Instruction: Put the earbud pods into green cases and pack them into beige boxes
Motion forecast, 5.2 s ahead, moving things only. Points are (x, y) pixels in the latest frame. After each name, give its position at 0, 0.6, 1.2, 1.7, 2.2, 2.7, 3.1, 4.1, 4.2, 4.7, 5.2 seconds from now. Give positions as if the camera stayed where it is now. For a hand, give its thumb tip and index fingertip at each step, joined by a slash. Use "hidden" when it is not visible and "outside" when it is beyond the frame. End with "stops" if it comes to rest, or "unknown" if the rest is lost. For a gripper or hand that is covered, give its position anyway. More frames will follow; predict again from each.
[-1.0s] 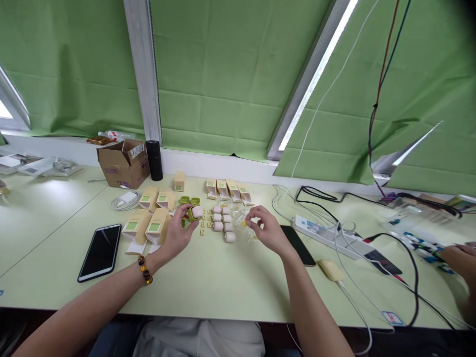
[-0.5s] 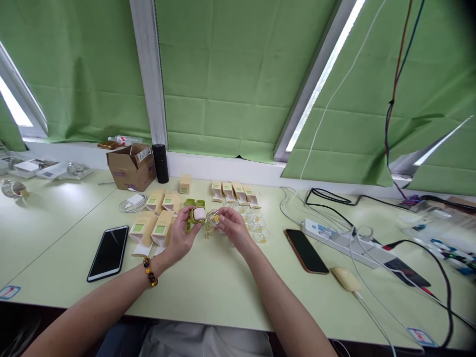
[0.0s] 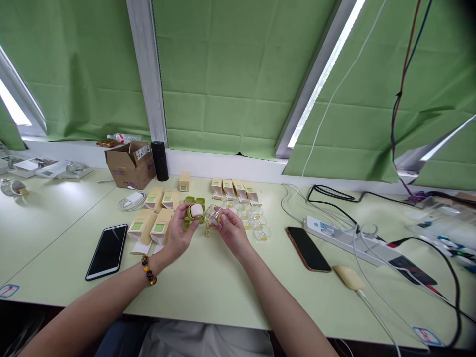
green case with white earbud pod: (196, 211) (195, 210) (197, 210) (197, 212) (200, 214) (203, 216) (203, 217) (204, 218) (205, 218) (209, 216) (212, 216)
clear plastic case cover: (215, 215) (226, 215) (232, 215) (224, 220) (216, 219) (213, 219) (212, 220) (212, 219) (212, 219) (215, 219) (217, 222)
left hand: (199, 219)/(192, 205) (199, 219)/(192, 205) (198, 219)/(193, 205) (199, 219)/(195, 204) (200, 221)/(200, 206) (201, 223)/(202, 206) (201, 223)/(204, 209) (202, 224)/(206, 209) (202, 225)/(207, 209) (205, 225)/(201, 207) (205, 229)/(205, 216)
right hand: (221, 214)/(220, 215) (235, 208)/(225, 214) (241, 208)/(230, 207) (213, 224)/(221, 210) (208, 225)/(218, 210) (207, 224)/(217, 212) (207, 225)/(217, 213) (207, 225)/(216, 214) (207, 224)/(216, 214) (208, 223)/(219, 213) (203, 229)/(222, 219)

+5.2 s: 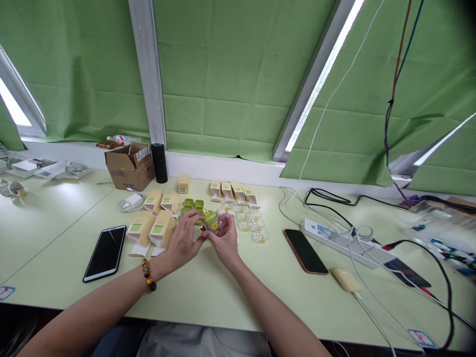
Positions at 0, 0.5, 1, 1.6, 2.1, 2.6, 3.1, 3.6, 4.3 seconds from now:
left hand: (203, 231)/(204, 218) (203, 227)/(201, 213) (201, 226)/(201, 213) (198, 225)/(202, 211) (200, 226)/(199, 210) (200, 229)/(200, 216) (196, 224)/(200, 218) (199, 221)/(200, 215) (203, 226)/(204, 214)
right hand: (202, 231)/(220, 221) (213, 227)/(217, 212) (213, 223)/(212, 210) (212, 226)/(213, 212) (206, 228)/(211, 210) (224, 217)/(219, 211) (225, 216)/(220, 211) (207, 227)/(217, 209) (212, 227)/(221, 210)

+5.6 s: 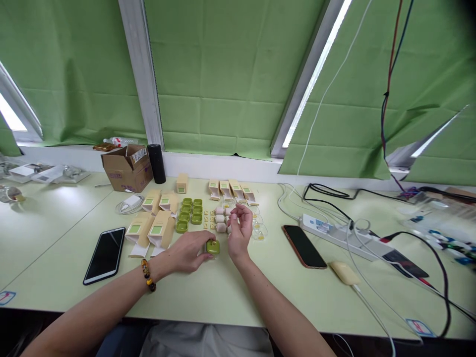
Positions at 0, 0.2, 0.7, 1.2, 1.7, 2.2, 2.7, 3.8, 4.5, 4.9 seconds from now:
beige box with green label: (213, 188) (213, 188) (213, 188) (213, 188) (214, 187) (209, 183) (226, 200) (210, 228) (204, 235) (196, 204)
left hand: (211, 257)/(215, 243) (212, 259)/(216, 243) (199, 210)/(205, 199) (215, 200)/(215, 189) (219, 193)/(215, 189) (202, 207)/(198, 186) (207, 234)/(214, 217) (195, 227)/(201, 217) (194, 234)/(198, 231) (193, 215)/(195, 203)
right hand: (234, 213)/(237, 206) (234, 214)/(236, 206) (237, 212)/(240, 205) (235, 213)/(237, 206) (238, 210)/(239, 205) (225, 210)/(229, 203) (220, 212)/(228, 201) (213, 228)/(219, 209) (219, 224)/(224, 212) (217, 223)/(221, 209)

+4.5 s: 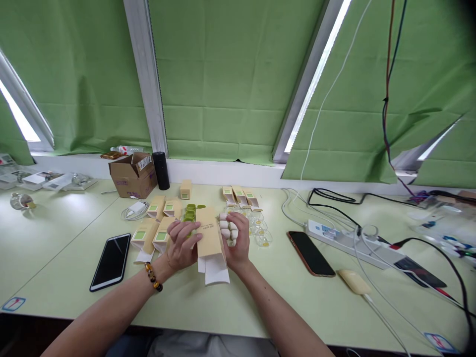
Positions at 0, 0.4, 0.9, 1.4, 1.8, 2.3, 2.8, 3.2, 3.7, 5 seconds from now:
beige box with green label: (210, 241) (201, 210) (207, 219) (210, 218) (210, 219) (209, 222) (210, 222) (213, 220) (209, 218) (208, 218)
left hand: (199, 240)/(202, 237) (197, 222)/(199, 210) (199, 219)/(198, 210) (205, 229)/(206, 214) (206, 229)/(205, 217) (206, 228)/(205, 218) (206, 228)/(206, 217) (207, 239)/(207, 211) (204, 229)/(204, 212) (204, 229)/(204, 214)
right hand: (223, 231)/(228, 218) (221, 229)/(224, 215) (216, 229)/(209, 217) (216, 229)/(214, 214) (213, 230)/(212, 215) (212, 229)/(211, 217) (213, 228)/(212, 216) (214, 226)/(215, 213) (213, 230)/(212, 215) (210, 231)/(211, 217)

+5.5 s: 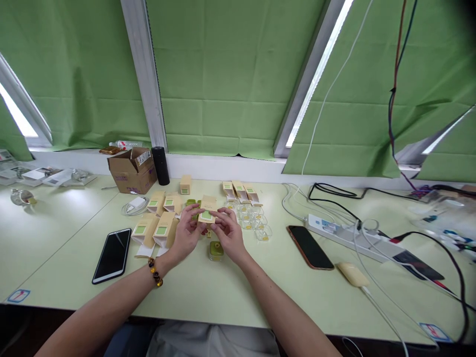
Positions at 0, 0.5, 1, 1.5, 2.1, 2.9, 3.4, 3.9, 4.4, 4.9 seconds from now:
green case with white earbud pod: (216, 249) (216, 249) (216, 249) (216, 249) (216, 249) (216, 249) (216, 249) (229, 229) (224, 207) (211, 235)
clear plastic case cover: (216, 257) (216, 257) (216, 257) (216, 257) (216, 257) (216, 257) (215, 256) (224, 231) (221, 213) (206, 231)
beige box with green label: (207, 212) (207, 211) (210, 209) (201, 215) (208, 219) (204, 225) (202, 231) (200, 222) (199, 230) (199, 232)
left hand: (205, 223)/(204, 212) (204, 222)/(203, 212) (207, 226)/(197, 206) (201, 218)/(189, 202) (203, 222)/(198, 207) (192, 213)/(198, 208) (191, 218)/(196, 212) (186, 214)/(189, 208) (192, 221)/(194, 215) (194, 226)/(200, 217)
right hand: (212, 224)/(210, 213) (213, 223)/(210, 213) (213, 223)/(227, 201) (214, 227)/(222, 208) (208, 229)/(214, 210) (216, 224)/(212, 221) (219, 254)/(217, 244) (227, 230)/(231, 224) (223, 215)/(229, 200) (217, 238)/(209, 231)

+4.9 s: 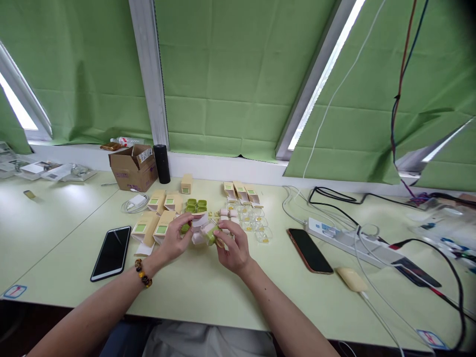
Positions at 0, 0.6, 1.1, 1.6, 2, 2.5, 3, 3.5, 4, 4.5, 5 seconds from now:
green case with white earbud pod: (212, 236) (210, 230) (205, 237) (201, 240) (201, 240) (203, 239) (203, 239) hidden hidden hidden hidden
beige box with green label: (200, 232) (202, 238) (202, 241) stops
left hand: (195, 226)/(201, 217) (194, 231)/(204, 220) (190, 234)/(204, 220) (191, 233)/(204, 220) (191, 231)/(203, 219) (194, 228)/(204, 219) (200, 232)/(198, 226) (200, 233)/(200, 228) (197, 234)/(199, 233) (196, 240)/(198, 241) (195, 241)/(196, 243)
right hand: (218, 239)/(211, 232) (211, 240)/(210, 222) (210, 246)/(203, 235) (208, 235)/(203, 238) (207, 232)/(203, 232) (213, 228)/(216, 221) (209, 232)/(213, 220) (207, 235)/(211, 221) (210, 236)/(209, 235) (211, 240)/(209, 242) (212, 242)/(209, 245)

